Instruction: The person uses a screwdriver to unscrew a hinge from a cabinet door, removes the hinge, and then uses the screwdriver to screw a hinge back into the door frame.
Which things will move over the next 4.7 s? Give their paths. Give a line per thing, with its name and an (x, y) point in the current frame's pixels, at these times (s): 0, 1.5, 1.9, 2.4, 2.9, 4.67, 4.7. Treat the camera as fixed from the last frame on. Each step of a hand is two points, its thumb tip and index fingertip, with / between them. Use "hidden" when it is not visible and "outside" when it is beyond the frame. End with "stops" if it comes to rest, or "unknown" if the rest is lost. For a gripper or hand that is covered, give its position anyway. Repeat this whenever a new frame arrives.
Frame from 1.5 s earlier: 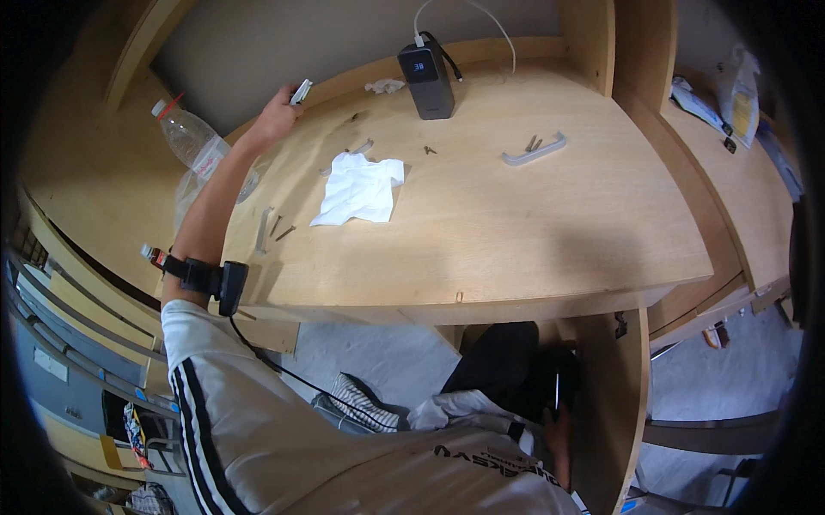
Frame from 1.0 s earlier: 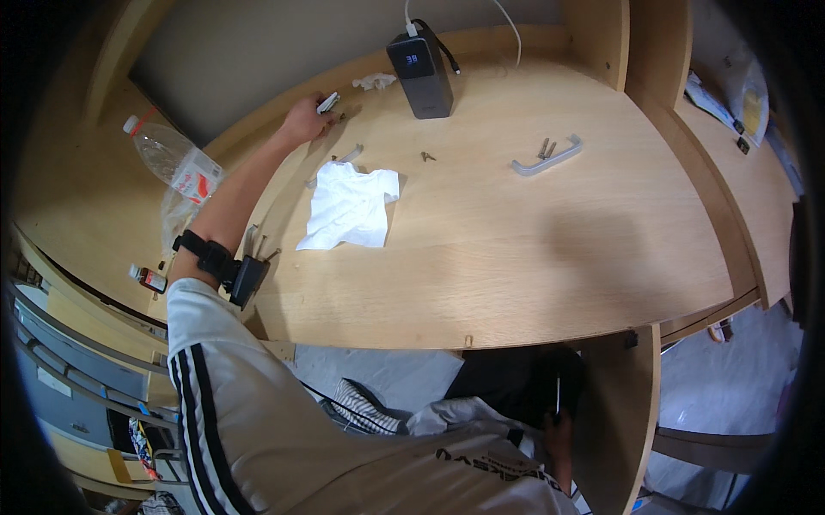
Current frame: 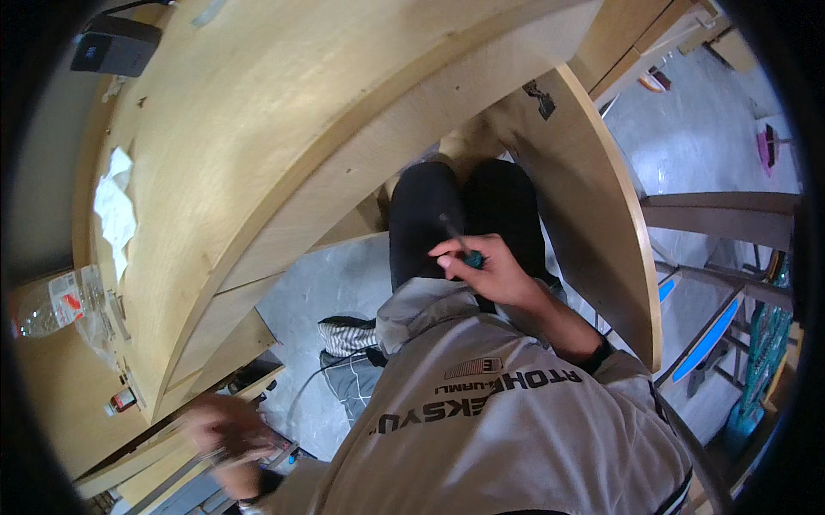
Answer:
green-handled screwdriver: (467, 251) (555, 275) (535, 279) (511, 276) (505, 286) (469, 300) (468, 297)
metal cabinet hinge: hidden (465, 274) (477, 270) (467, 265) (460, 272) (463, 251) (462, 248)
left hand: (246, 424)/(221, 406) (473, 248)/(476, 247) (480, 264)/(486, 243) (469, 273)/(470, 254) (467, 280)/(471, 264) (441, 231)/(450, 226) (441, 231)/(449, 225)
right hand: (447, 262)/(438, 254) (523, 271)/(527, 270) (502, 271)/(504, 266) (477, 274)/(476, 277) (476, 280)/(474, 289) (470, 324)/(474, 295) (468, 324)/(472, 295)

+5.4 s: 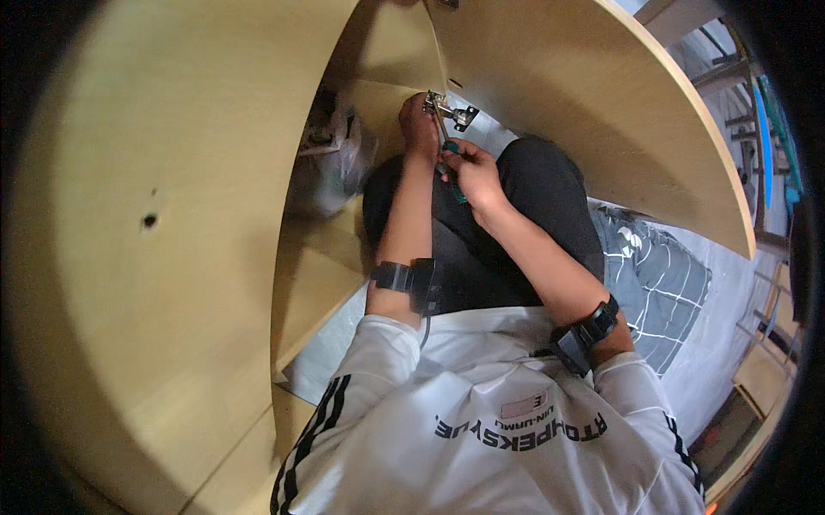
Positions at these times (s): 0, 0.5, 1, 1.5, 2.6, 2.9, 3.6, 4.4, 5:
green-handled screwdriver: (447, 144) (429, 131) (428, 131) (432, 131) (425, 134) stops
metal cabinet hinge: (450, 111) (436, 99) (441, 94) (443, 95) (429, 91) stops
left hand: (427, 96)/(430, 96) (411, 88)/(420, 87) (416, 85)/(428, 87) (419, 86)/(428, 86) (413, 103)/(410, 103) (420, 118)/(426, 126) (422, 101)/(426, 106) (420, 94)/(423, 98) (422, 93)/(420, 93)
right hand: (449, 152)/(443, 143) (426, 141)/(422, 131) (426, 141)/(429, 127) (429, 139)/(433, 127) (426, 133)/(427, 124) (430, 131)/(419, 134) (418, 159)/(426, 156) (423, 154)/(408, 158) (433, 154)/(415, 162)

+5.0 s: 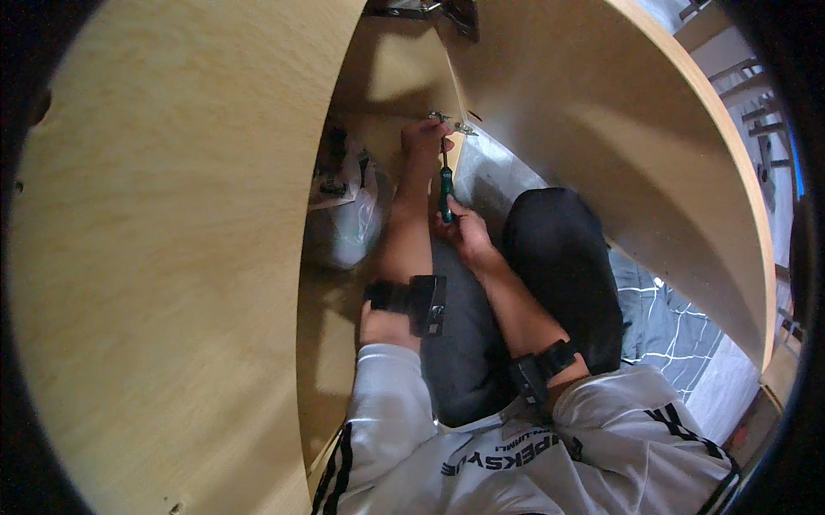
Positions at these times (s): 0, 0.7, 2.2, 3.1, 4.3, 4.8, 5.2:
green-handled screwdriver: (446, 171) (444, 172) hidden hidden (456, 207) (484, 250) (523, 226)
left hand: (445, 125)/(444, 124) (442, 127)/(436, 122) (92, 425)/(95, 418) (92, 379)/(91, 379) (487, 466)/(478, 454) (388, 181)/(392, 174) (470, 152)/(473, 144)
right hand: (461, 192)/(443, 201) (455, 194)/(439, 203) (469, 190)/(460, 197) (469, 178)/(458, 186) (473, 206)/(473, 222) (502, 263)/(490, 260) (533, 244)/(523, 240)

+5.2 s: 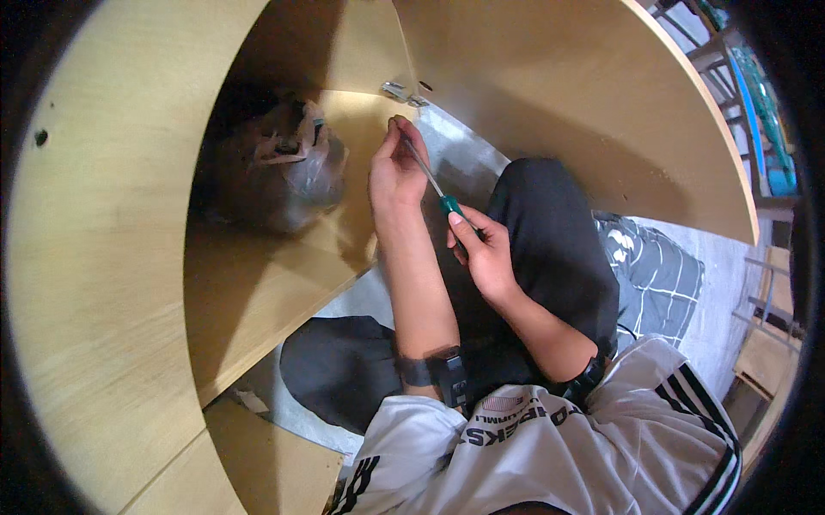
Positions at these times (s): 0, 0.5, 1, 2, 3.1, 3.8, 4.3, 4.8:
green-handled screwdriver: (443, 198) (445, 189) (453, 191) (413, 138) (406, 135) (399, 135) (395, 134) (390, 135)
small screw: (394, 120) (400, 116) (416, 133) (404, 97) (399, 91) hidden hidden hidden
left hand: (387, 127)/(391, 118) (390, 121)/(399, 113) (409, 127)/(414, 126) (400, 97)/(405, 99) (394, 90)/(403, 95) (403, 94)/(413, 101) (406, 87)/(411, 93) (397, 88)/(402, 93)
right hand: (454, 216)/(445, 215) (458, 206)/(450, 197) (462, 206)/(456, 202) (413, 148)/(405, 149) (405, 149)/(403, 139) (405, 143)/(394, 139) (402, 161)/(385, 160) (391, 165)/(376, 159)

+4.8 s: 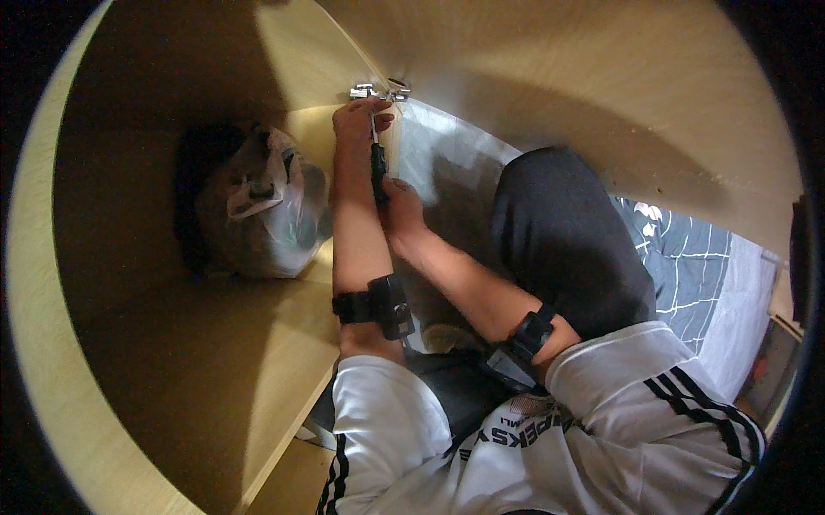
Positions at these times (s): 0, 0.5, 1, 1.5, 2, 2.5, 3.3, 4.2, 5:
green-handled screwdriver: (376, 147) (384, 144) (379, 146) (385, 143) (383, 144) (414, 148) (400, 146) (406, 144) (396, 346)
wooden cabinet door: (606, 100) (606, 100) (606, 100) (606, 100) (606, 100) (606, 100) (571, 59) (553, 32) (389, 144)
left hand: (372, 96)/(379, 100) (376, 95)/(382, 98) (374, 98)/(377, 99) (376, 96)/(377, 96) (380, 99)/(381, 104) (393, 90)/(405, 100) (388, 91)/(395, 100) (403, 94)/(407, 95) (270, 405)/(233, 362)
right hand: (384, 176)/(368, 174) (401, 173)/(390, 176) (402, 175)/(389, 181) (401, 174)/(389, 177) (394, 177)/(380, 187) (678, 222)/(697, 214) (672, 156)/(675, 144) (689, 144)/(695, 121) (377, 361)/(377, 352)

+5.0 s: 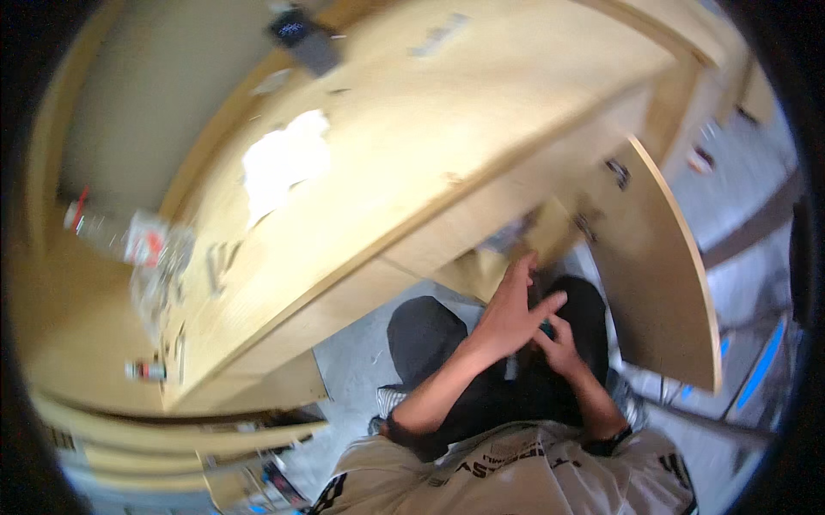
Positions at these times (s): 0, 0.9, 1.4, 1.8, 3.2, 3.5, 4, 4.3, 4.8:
green-handled screwdriver: (544, 327) (595, 319) (587, 322) (582, 323) (543, 357) (542, 362) (544, 369) (542, 375) (571, 344)
small screw: hidden hidden hidden hidden (504, 304) (506, 313) (503, 325) (504, 332) (541, 307)
left hand: (552, 287)/(541, 262) (228, 152)/(225, 159) (264, 128)/(258, 135) (210, 114)/(205, 114) (504, 304)/(509, 298) (505, 313)/(510, 307) (499, 324)/(506, 320) (499, 330)/(507, 330) (541, 305)/(540, 306)
right hand: (531, 324)/(530, 323) (587, 320)/(590, 329) (596, 335)/(597, 342) (573, 334)/(573, 340) (544, 364)/(546, 364) (544, 371)/(547, 366) (547, 381)/(551, 375) (545, 386)/(549, 383) (567, 361)/(581, 364)

